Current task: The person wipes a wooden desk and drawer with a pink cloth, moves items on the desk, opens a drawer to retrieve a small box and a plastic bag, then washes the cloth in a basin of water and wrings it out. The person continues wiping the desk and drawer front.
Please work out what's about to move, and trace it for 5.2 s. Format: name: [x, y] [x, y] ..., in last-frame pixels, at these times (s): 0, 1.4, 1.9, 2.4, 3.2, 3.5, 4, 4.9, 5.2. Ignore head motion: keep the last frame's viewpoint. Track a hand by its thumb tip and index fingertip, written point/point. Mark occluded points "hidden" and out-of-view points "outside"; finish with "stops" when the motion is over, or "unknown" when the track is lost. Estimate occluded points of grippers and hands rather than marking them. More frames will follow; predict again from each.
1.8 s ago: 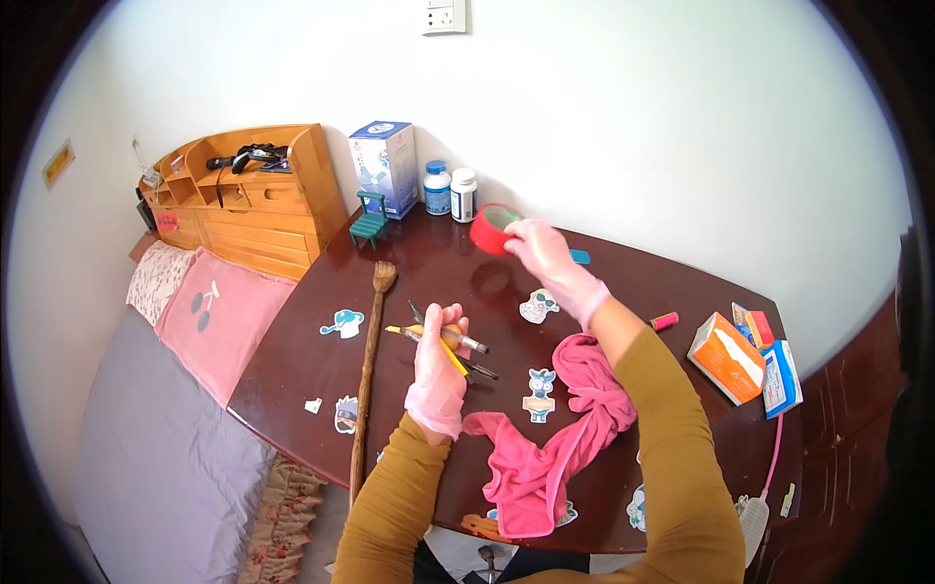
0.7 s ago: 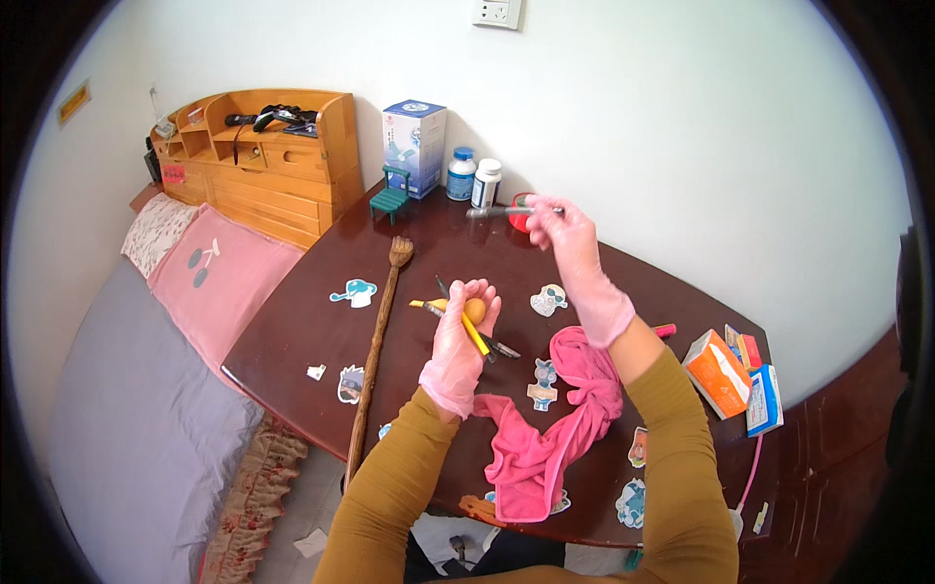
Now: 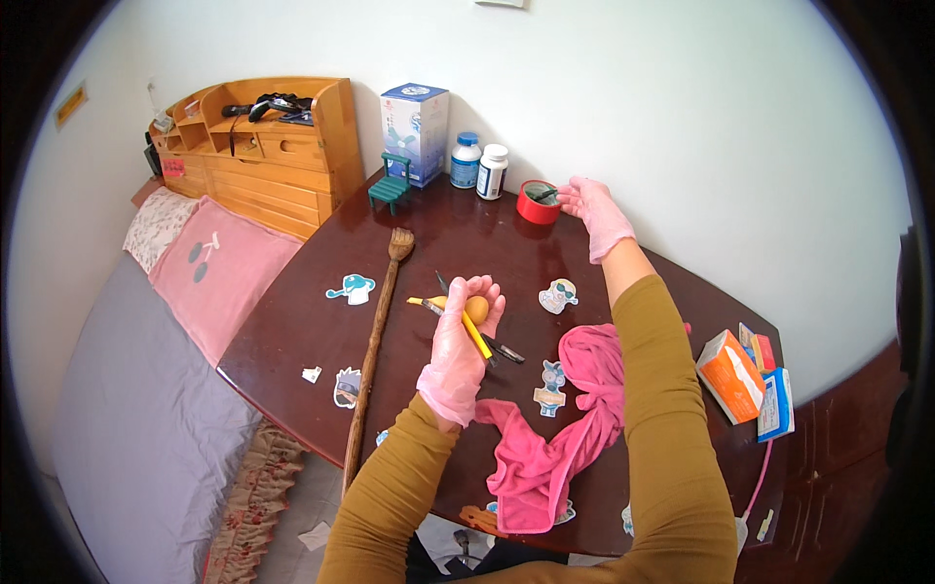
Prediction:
yellow pen: [476, 336] [556, 141] [561, 239] [561, 239] [551, 192] [563, 197] stops
black pen: [503, 349] [547, 142] [552, 184] hidden hidden hidden hidden hidden hidden
small yellow gourd: [472, 308] [473, 311] [477, 312] [473, 313] [477, 310] [493, 301] [546, 172] [535, 191] [535, 191]
small pink tube: [687, 328] [687, 328] [687, 328] [687, 328] [687, 328] [687, 328] [687, 328] [636, 256] [561, 180]
left hand: [455, 280]/[476, 284] [459, 285]/[474, 289] [461, 288]/[477, 295] [459, 288]/[474, 293] [455, 286]/[479, 286] [472, 282]/[496, 267] [492, 293]/[476, 277] [470, 286]/[474, 274] [482, 294]/[478, 277]
right hand: [572, 179]/[567, 181] [540, 160]/[545, 161] [555, 159]/[566, 152] [560, 214]/[574, 205] [569, 162]/[572, 159] [502, 314]/[500, 293] [542, 166]/[545, 171] [630, 270]/[630, 262] [566, 181]/[566, 173]

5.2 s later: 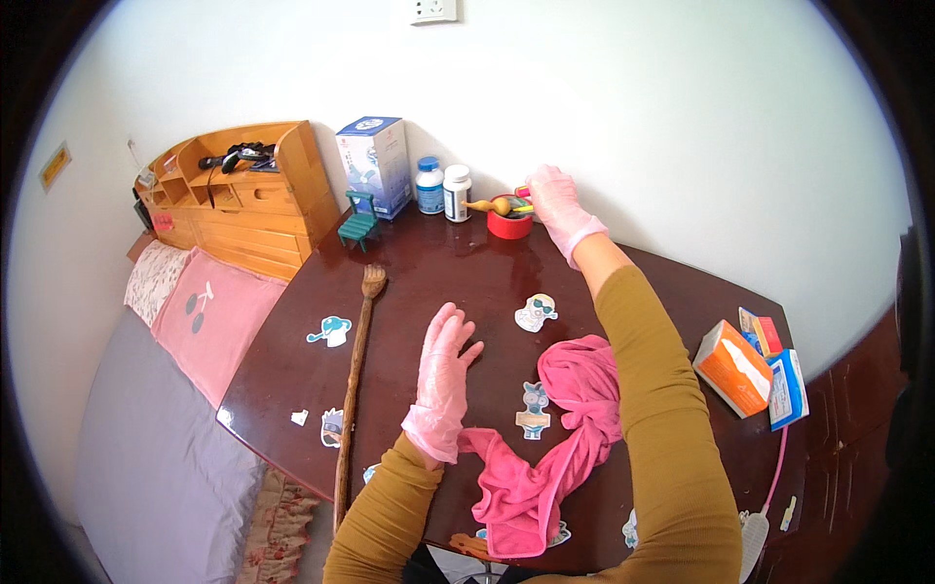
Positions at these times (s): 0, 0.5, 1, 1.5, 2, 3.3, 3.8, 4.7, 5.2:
pink cloth: [562, 456] [556, 461] [572, 315] [538, 328] [589, 333] [651, 384] [620, 504] [550, 308] [358, 323]
wooden back scratcher: [354, 377] [354, 377] [354, 377] [354, 377] [354, 377] [354, 377] [354, 377] [355, 368] [253, 403]
left hand: [451, 322]/[450, 304] [433, 312]/[428, 296] [430, 320]/[417, 303] [443, 318]/[431, 302] [423, 311]/[408, 296] [403, 478]/[413, 459] [435, 484]/[436, 470] [344, 481]/[319, 449] [281, 544]/[270, 518]
right hand: [532, 190]/[531, 181] [566, 431]/[563, 376] [586, 257]/[586, 234] [548, 314]/[537, 289] [645, 242]/[647, 225] [648, 367]/[651, 343] [663, 483]/[664, 463] [560, 285]/[567, 256] [356, 307]/[351, 274]

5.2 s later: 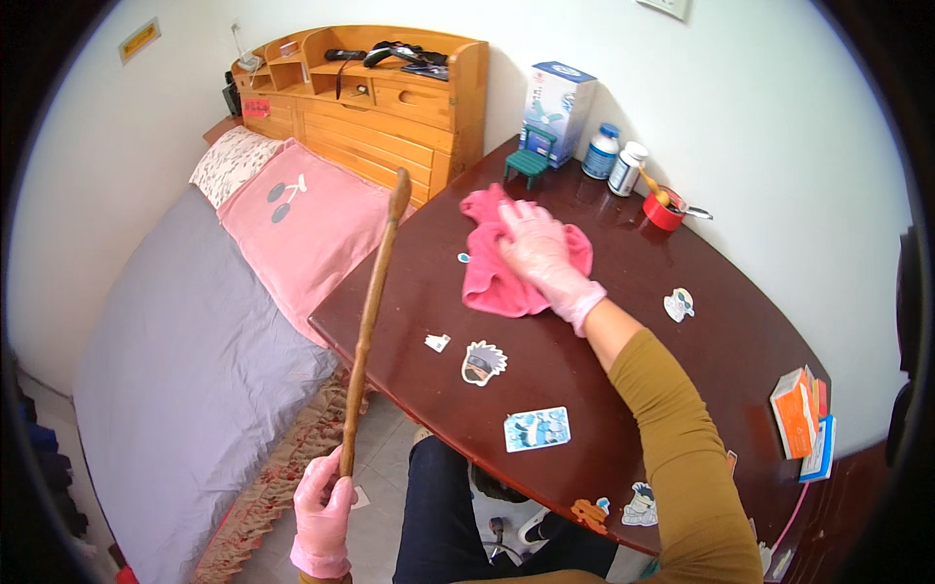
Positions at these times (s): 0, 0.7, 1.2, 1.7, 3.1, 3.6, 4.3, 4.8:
pink cloth: [511, 260] [415, 392] [650, 538] [760, 489] [730, 511] [760, 514] [796, 532] [796, 532]
wooden back scratcher: [370, 314] [355, 346] [492, 260] [530, 231] [526, 253] stops
pink and white fly swatter: [786, 529] [786, 529] [786, 529] [786, 529] [746, 387] [510, 248] [545, 273] [545, 273]
left hand: [346, 483]/[344, 452] [352, 494]/[359, 466] [428, 344]/[424, 317] [492, 299]/[499, 264] [604, 421]/[642, 387] [425, 314]/[422, 282] [613, 415]/[653, 363] [716, 431]/[779, 362]
right hand: [502, 243]/[504, 208] [402, 391]/[372, 364] [640, 545]/[647, 522] [743, 453]/[747, 425] [711, 418]/[726, 387] [739, 491]/[748, 470] [764, 431]/[787, 388] [812, 448]/[831, 437]

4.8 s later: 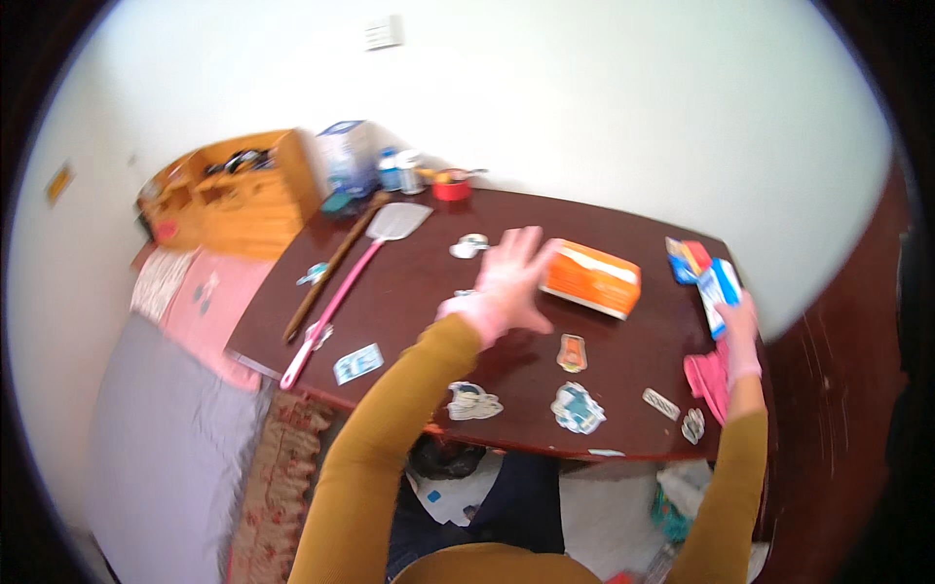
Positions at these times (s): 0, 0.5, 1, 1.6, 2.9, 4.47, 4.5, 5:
pink cloth: [709, 380] [709, 380] [709, 380] [709, 380] [709, 380] [570, 310] [600, 312] [678, 348]
orange tissue pack: [590, 279] [579, 288] [458, 231] [273, 222] [382, 181] stops
blue and white tissue pack: [720, 295] [655, 334] [588, 274] [425, 220] [391, 207] stops
left hand: [534, 328]/[551, 241] [551, 313]/[548, 260] [448, 272]/[427, 237] [276, 268]/[250, 241] [349, 212]/[352, 168] [364, 398]/[368, 375] [368, 396]/[373, 375] [381, 392]/[387, 376]
right hand: [712, 304]/[731, 285] [667, 374]/[679, 314] [602, 317]/[607, 251] [441, 248]/[435, 204] [658, 363]/[661, 327] [529, 347]/[525, 326] [570, 345]/[566, 325] [687, 255]/[708, 254]

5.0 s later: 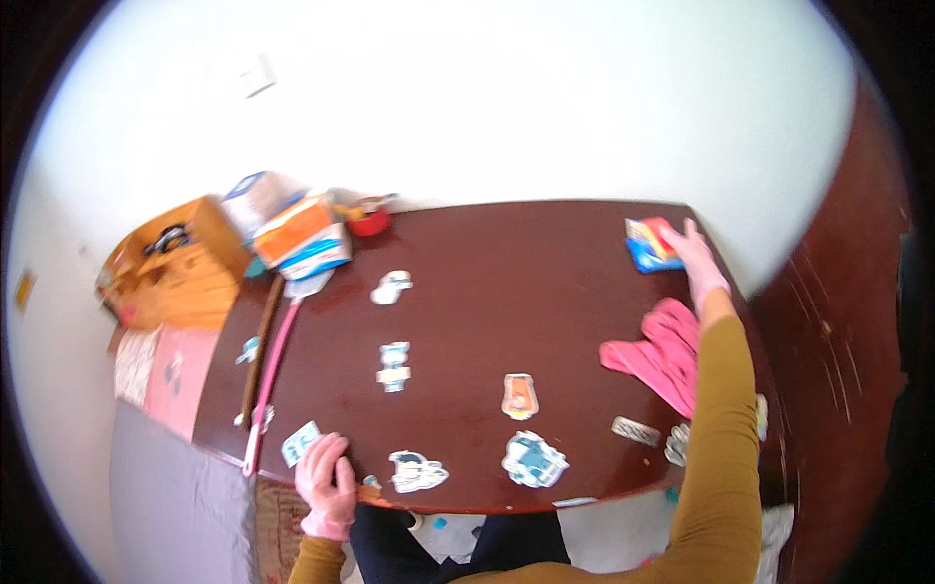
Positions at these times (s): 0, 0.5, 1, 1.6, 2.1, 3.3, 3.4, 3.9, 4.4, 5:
pink cloth: [665, 355] [665, 355] [665, 355] [665, 355] [665, 355] [665, 355] [665, 355] [408, 375] [677, 215] [621, 270]
red box and blue packet stack: [654, 244] [643, 258] [653, 211] [665, 241] [625, 223] [368, 193] stops
left hand: [344, 458]/[345, 442] [350, 458]/[350, 443] [342, 462]/[341, 448] [345, 462]/[344, 449] [351, 458]/[351, 445] [349, 470]/[351, 454] [350, 469]/[352, 453] [341, 467]/[345, 457] [338, 480]/[320, 457] [332, 462]/[338, 452]
right hand: [669, 228]/[693, 219] [628, 253]/[624, 247] [662, 201]/[655, 205] [665, 246]/[665, 243] [629, 225]/[633, 212] [560, 263]/[554, 228] [669, 301]/[676, 263] [408, 386]/[389, 371] [680, 218]/[681, 211] [586, 267]/[612, 264]

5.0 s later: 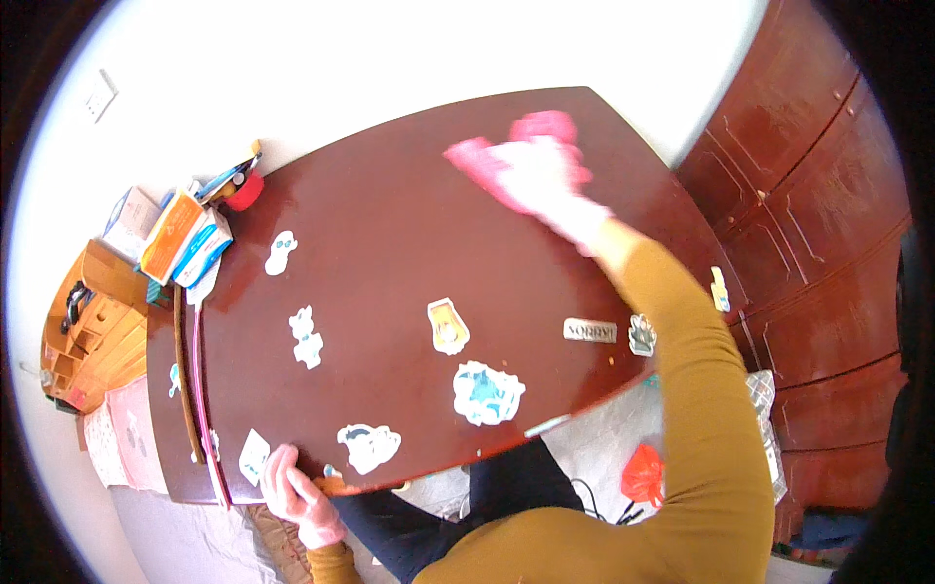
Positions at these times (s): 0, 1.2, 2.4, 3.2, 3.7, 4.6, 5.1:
pink cloth: [519, 161] [749, 256] [598, 105] [248, 436] [577, 398] [466, 367] [621, 145]
left hand: [287, 468]/[289, 454] [274, 449]/[246, 435] [300, 486]/[256, 468] [259, 542]/[217, 512] [266, 573]/[220, 537] [285, 454]/[255, 434] [302, 476]/[276, 453]
right hand: [479, 169]/[509, 159] [755, 237]/[754, 199] [542, 109]/[549, 108] [288, 461]/[270, 458] [588, 401]/[577, 381] [478, 399]/[458, 366] [600, 146]/[610, 135]

